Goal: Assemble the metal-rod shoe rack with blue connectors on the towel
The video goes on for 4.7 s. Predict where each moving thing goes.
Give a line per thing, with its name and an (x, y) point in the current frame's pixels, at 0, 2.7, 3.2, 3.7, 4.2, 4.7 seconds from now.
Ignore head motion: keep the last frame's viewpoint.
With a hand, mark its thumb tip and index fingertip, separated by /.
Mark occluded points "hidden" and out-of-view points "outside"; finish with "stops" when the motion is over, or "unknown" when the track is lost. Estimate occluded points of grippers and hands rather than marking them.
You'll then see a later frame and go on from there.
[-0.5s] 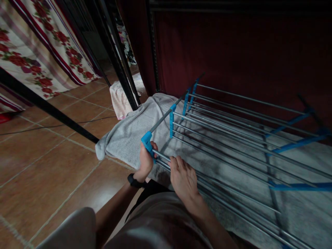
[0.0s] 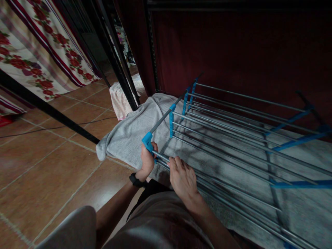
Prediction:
metal shoe rack with blue connectors: (228, 147) hidden hidden (231, 148) (228, 144) (226, 141)
silver metal rod: (224, 185) (203, 157) (238, 175) (232, 175) (227, 186) (225, 183)
right hand: (171, 164)/(170, 163) (197, 159)/(196, 159) (214, 166)/(211, 162) (182, 158)/(189, 157) (188, 166)/(191, 170) (188, 166)/(191, 169)

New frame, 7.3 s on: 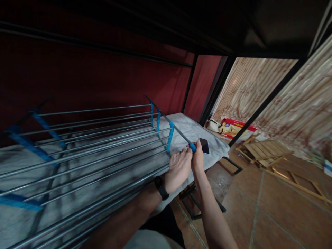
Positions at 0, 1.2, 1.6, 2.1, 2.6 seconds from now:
right hand: (199, 142)/(189, 147) (196, 142)/(186, 146) (196, 142)/(186, 147) (194, 144)/(186, 148) (192, 148)/(186, 148)

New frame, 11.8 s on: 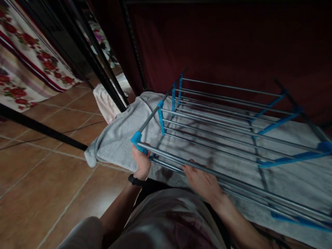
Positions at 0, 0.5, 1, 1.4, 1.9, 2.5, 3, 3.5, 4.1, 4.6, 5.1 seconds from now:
silver metal rod: (213, 185) (211, 186) (207, 185) (206, 186) (208, 185) (208, 186) (210, 187) stops
right hand: (186, 169)/(186, 168) (187, 172)/(187, 169) (171, 166)/(171, 165) (167, 161)/(168, 162) (153, 156)/(154, 156) (156, 160)/(152, 151) (156, 164)/(155, 163) (157, 161)/(157, 156) (158, 159)/(158, 154) stops

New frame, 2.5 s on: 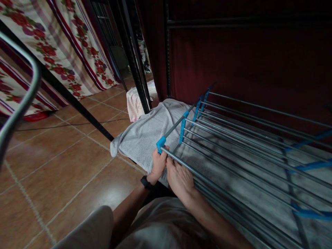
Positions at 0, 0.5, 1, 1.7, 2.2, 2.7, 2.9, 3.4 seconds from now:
left hand: (168, 147)/(166, 153) (170, 149)/(167, 155) (165, 154)/(169, 155) (163, 146)/(168, 155) unknown
right hand: (171, 164)/(167, 155) (170, 168)/(169, 167) (172, 165)/(171, 161) (172, 163)/(173, 159) (173, 164)/(173, 159) (172, 163)/(172, 158) (172, 165)/(172, 160) (174, 167)/(174, 161)

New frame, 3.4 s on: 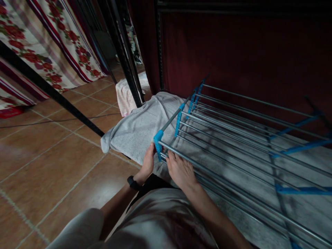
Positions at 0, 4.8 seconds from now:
metal shoe rack with blue connectors: (227, 145) (227, 138)
silver metal rod: (218, 194) (202, 176)
left hand: (153, 143)/(161, 147) (230, 198)/(232, 200)
right hand: (169, 159)/(168, 153) (288, 241)/(287, 231)

